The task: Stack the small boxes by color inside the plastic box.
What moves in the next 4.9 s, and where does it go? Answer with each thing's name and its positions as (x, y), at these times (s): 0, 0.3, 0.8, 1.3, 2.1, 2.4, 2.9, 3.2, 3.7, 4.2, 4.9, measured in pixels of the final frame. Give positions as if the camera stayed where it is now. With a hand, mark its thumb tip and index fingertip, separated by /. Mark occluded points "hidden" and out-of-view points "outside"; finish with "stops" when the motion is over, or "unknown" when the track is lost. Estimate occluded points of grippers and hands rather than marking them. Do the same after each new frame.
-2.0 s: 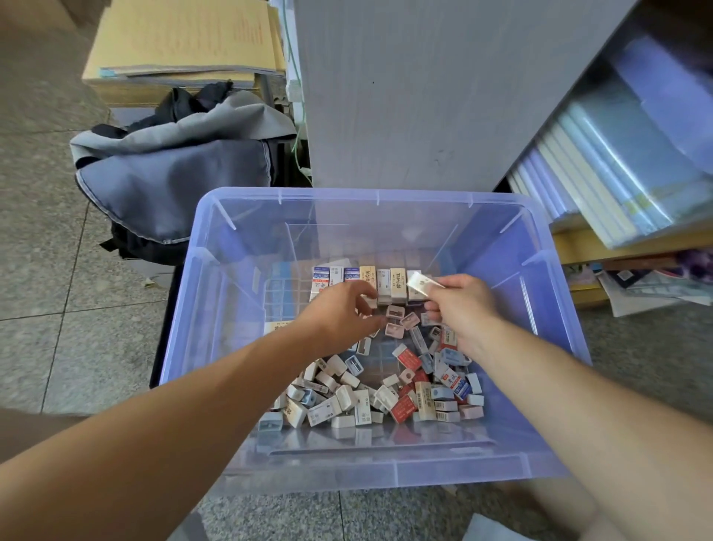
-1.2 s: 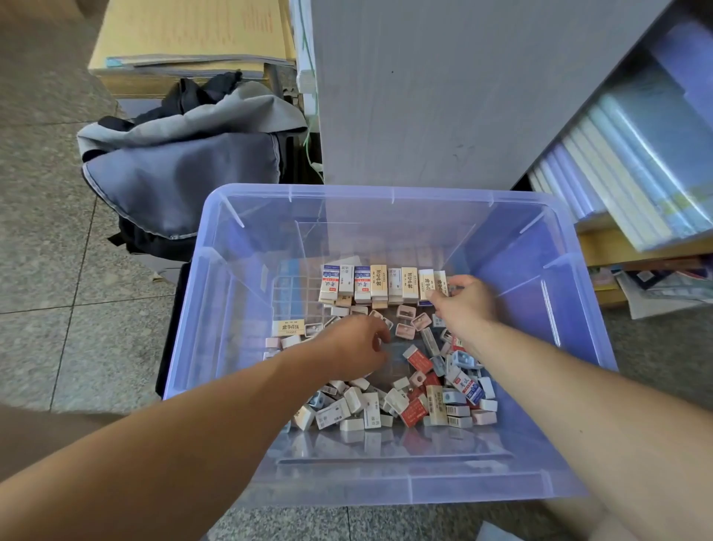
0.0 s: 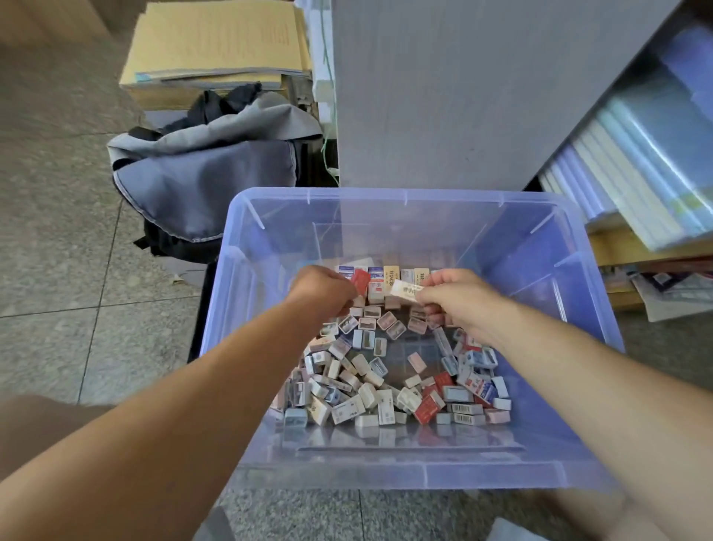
red-sleeved eraser: (360, 281) (342, 273) (347, 272) stops
tan eraser with black lettering: (408, 291) (379, 273) (373, 277) (375, 274) (380, 279) (380, 279) (380, 279) (380, 279) (380, 279) hidden hidden
cream and red eraser: hidden hidden hidden hidden hidden hidden hidden hidden (425, 282) (382, 273) (381, 275)
left hand: (355, 293)/(352, 292) (337, 285)/(337, 285) (342, 276)/(342, 273) (343, 276)/(341, 271) (356, 351)/(366, 348) (333, 384)/(350, 374) (331, 403)/(347, 386) (336, 389)/(344, 385) (361, 291)/(360, 266) (363, 278)/(353, 280) (365, 279)/(342, 278)
right hand: (417, 303)/(418, 293) (376, 288)/(389, 279) (374, 280)/(382, 287) (370, 274)/(384, 298) (395, 360)/(394, 355) (452, 415)/(448, 399) (467, 425)/(450, 406) (439, 412)/(448, 401) (424, 286)/(432, 279) (385, 276)/(392, 275) (377, 276)/(388, 274)

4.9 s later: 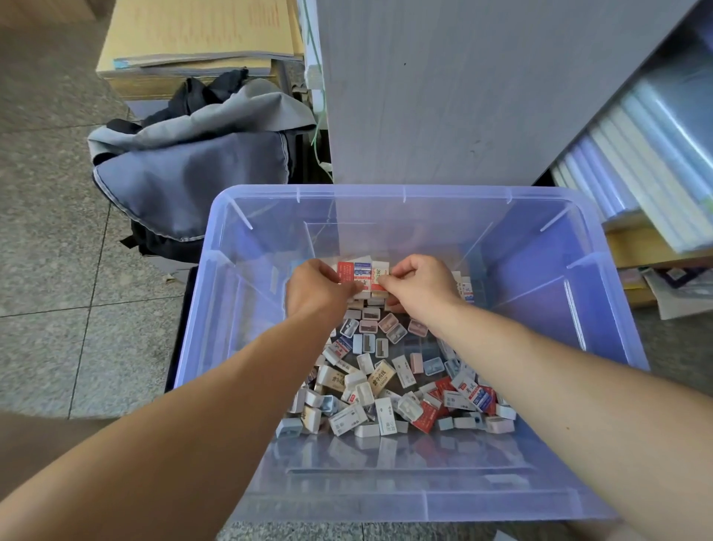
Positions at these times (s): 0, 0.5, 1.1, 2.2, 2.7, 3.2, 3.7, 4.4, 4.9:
red-sleeved eraser: (426, 416) (426, 416) (427, 419) (413, 279) (411, 274) hidden hidden hidden hidden
white eraser with small print: hidden hidden hidden hidden (398, 295) (399, 277) stops
white eraser with small print: (348, 419) (348, 419) (342, 422) (368, 313) (383, 304) (374, 304) (412, 287) (411, 277) (411, 277)
left hand: (363, 281)/(338, 280) (349, 385)/(363, 375) (339, 429)/(356, 406) (382, 290)/(366, 293) (405, 300)/(379, 297) (373, 320)/(371, 295) (386, 320)/(376, 310) (375, 379)/(390, 372) (343, 409)/(359, 392)
right hand: (375, 278)/(387, 275) (419, 392)/(414, 376) (433, 427)/(423, 394) (411, 291)/(423, 287) (398, 296)/(397, 294) (405, 272)/(409, 269) (421, 280)/(418, 275) (427, 386)/(419, 375) (441, 427)/(424, 405)

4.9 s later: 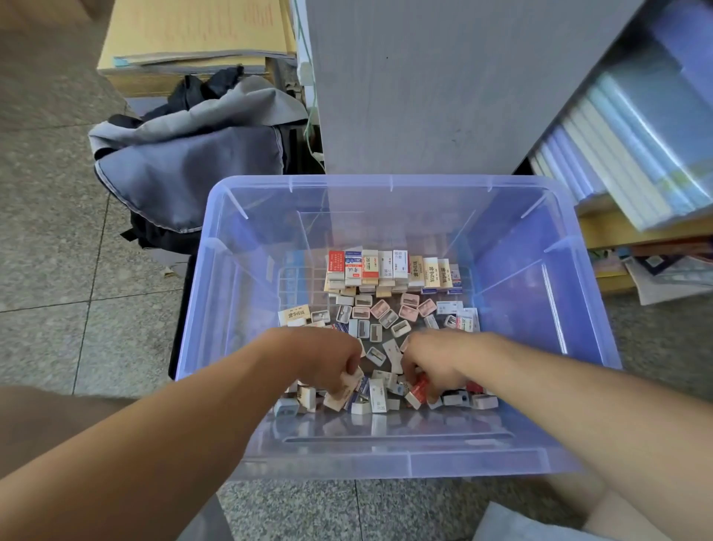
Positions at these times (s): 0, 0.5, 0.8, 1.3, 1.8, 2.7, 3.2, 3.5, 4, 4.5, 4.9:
red-sleeved eraser: (419, 390) (423, 376) (403, 327) (421, 272) stops
blue, white and red eraser: hidden hidden hidden hidden (383, 301) (437, 276) stops
tan eraser with black lettering: hidden (339, 391) (339, 391) (353, 350) (367, 307) (371, 286) (376, 291) (374, 293) (376, 292) (385, 289) (395, 263)
left hand: (337, 387)/(352, 372) (338, 400)/(352, 370) (329, 396)/(344, 370) (332, 409)/(336, 378) (382, 323)/(369, 312) (385, 297)/(375, 287) (389, 302)/(380, 292) (386, 302)/(378, 292) (384, 303)/(382, 290) (388, 303)/(378, 289) (353, 295)/(350, 292)
right hand: (430, 402)/(414, 383) (423, 376)/(418, 358) (409, 336)/(411, 322) (420, 274)/(430, 270) (420, 274)/(423, 268) (439, 252)/(453, 256) (436, 270)/(448, 256) (434, 268)/(450, 261) (442, 272)/(451, 261) (406, 269)/(410, 277) (399, 271)/(401, 258)

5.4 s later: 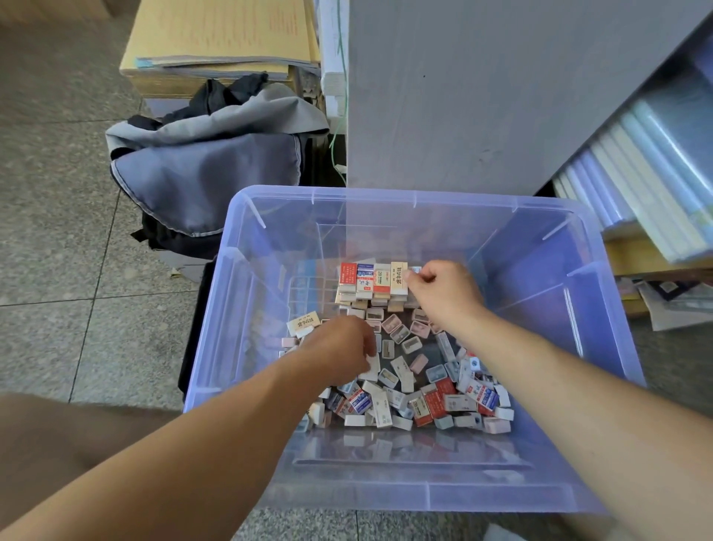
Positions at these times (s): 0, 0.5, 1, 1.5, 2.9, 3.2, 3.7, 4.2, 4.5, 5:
blue, white and red eraser: (359, 402) (359, 401) (361, 401) (367, 392) (477, 295) (470, 289) (467, 286) (466, 292) stops
white eraser with small print: (381, 411) (381, 411) (376, 408) (393, 403) (450, 284) stops
blue, white and red eraser: hidden hidden hidden hidden hidden hidden hidden hidden (366, 351) (353, 274)
white eraser with small print: hidden hidden hidden hidden hidden hidden (384, 405) (382, 402) (376, 399) (391, 386)
left hand: (361, 360)/(373, 353) (350, 412)/(359, 385) (357, 400)/(365, 385) (360, 395)/(358, 377) (402, 347)/(399, 335) (362, 375)/(381, 372) (353, 395)/(370, 386) (349, 401)/(358, 395) (353, 356)/(353, 345) (357, 286)/(343, 288)
right hand: (406, 272)/(413, 291) (384, 412)/(382, 386) (369, 419)/(382, 391) (395, 411)/(396, 392) (480, 283)/(474, 287) (474, 292)/(475, 283) (455, 298)/(448, 314) (385, 410)/(375, 387) (377, 414)/(368, 380) (385, 384)/(387, 371)

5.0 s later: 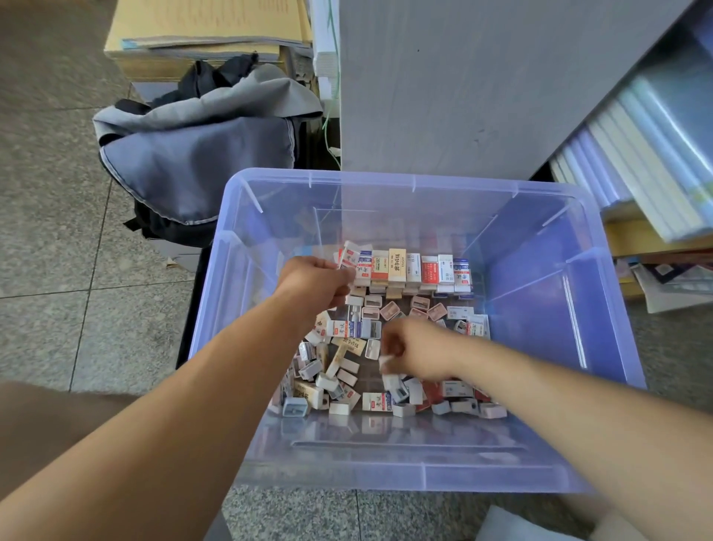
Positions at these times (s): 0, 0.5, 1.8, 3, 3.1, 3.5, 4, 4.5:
white eraser with small print: (389, 370) (441, 268) (430, 267) stops
blue, white and red eraser: (377, 402) (377, 402) (375, 403) (392, 320) (398, 289) (388, 261) (382, 265) (382, 265)
left hand: (353, 272)/(339, 274) (353, 269)/(337, 275) (337, 346)/(330, 344) (362, 267)/(350, 271) (365, 271)/(350, 277) (368, 269)/(338, 264) (368, 259)/(339, 265) (346, 331)/(358, 330)
right hand: (383, 369)/(384, 356) (432, 256)/(448, 257) (373, 406)/(365, 385) (394, 316)/(386, 312) (402, 285)/(398, 276) (391, 250)/(395, 253) (398, 273)/(400, 281) (446, 381)/(422, 372)

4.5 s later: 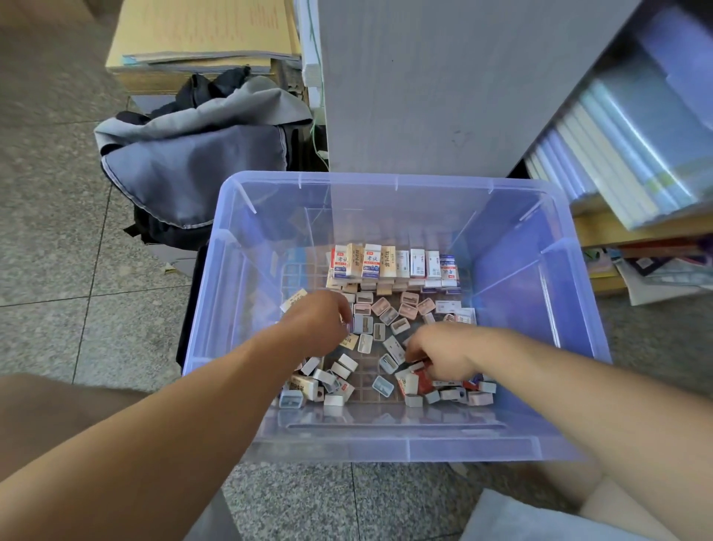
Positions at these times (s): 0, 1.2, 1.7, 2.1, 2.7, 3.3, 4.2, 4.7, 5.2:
tan eraser with black lettering: (349, 340) hidden (350, 340) (352, 338) (366, 327) (347, 255) (359, 260) (367, 266) (378, 269)
left hand: (339, 325)/(350, 324) (331, 341)/(342, 331) (343, 336)/(340, 332) (343, 334)/(337, 335) (358, 326)/(347, 332) (347, 258)/(347, 271) (361, 267)/(358, 279) (367, 272)/(366, 285) (377, 278)/(377, 290)
right hand: (434, 370)/(412, 363) (444, 377)/(432, 372) (439, 386)/(428, 368) (424, 381)/(418, 371) (420, 367)/(418, 364) (421, 263)/(428, 251) (434, 257)/(428, 259) (419, 256)/(427, 264) (406, 254)/(405, 266)

